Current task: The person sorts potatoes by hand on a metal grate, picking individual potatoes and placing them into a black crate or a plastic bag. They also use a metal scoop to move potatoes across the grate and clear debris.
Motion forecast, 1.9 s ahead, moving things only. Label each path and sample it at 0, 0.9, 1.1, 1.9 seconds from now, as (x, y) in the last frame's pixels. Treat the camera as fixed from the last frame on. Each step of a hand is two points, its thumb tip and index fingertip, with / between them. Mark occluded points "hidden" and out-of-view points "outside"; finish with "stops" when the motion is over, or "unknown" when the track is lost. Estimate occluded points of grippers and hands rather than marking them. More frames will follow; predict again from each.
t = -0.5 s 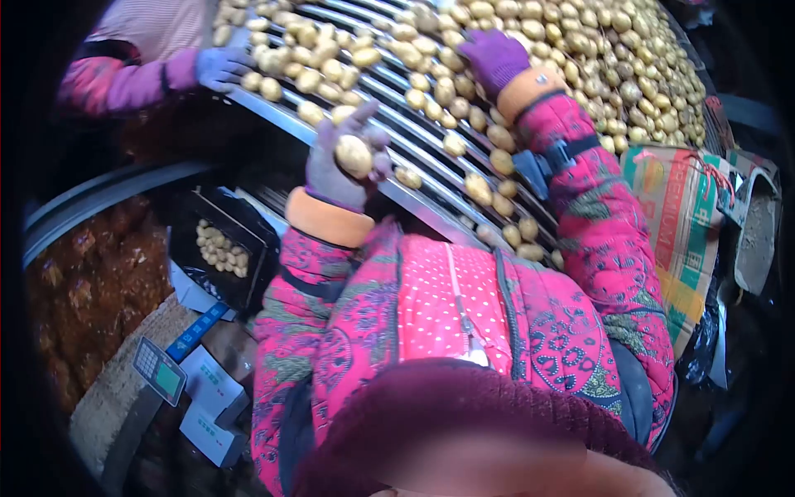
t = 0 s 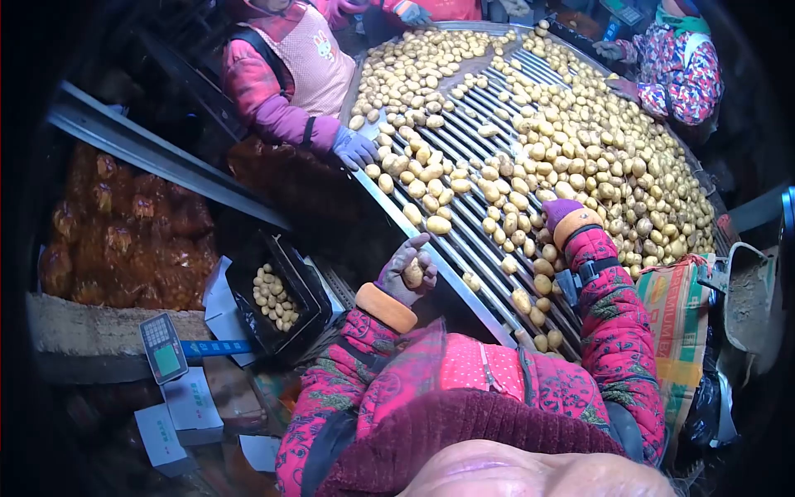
yellow potato: (412, 273) (310, 343) (326, 355) hidden
left hand: (407, 249)/(423, 238) (277, 338)/(301, 316) (296, 347)/(317, 333) (469, 265)/(475, 249)
right hand: (552, 227)/(547, 215) (563, 222)/(560, 207) (562, 223)/(560, 208) (518, 270)/(523, 239)

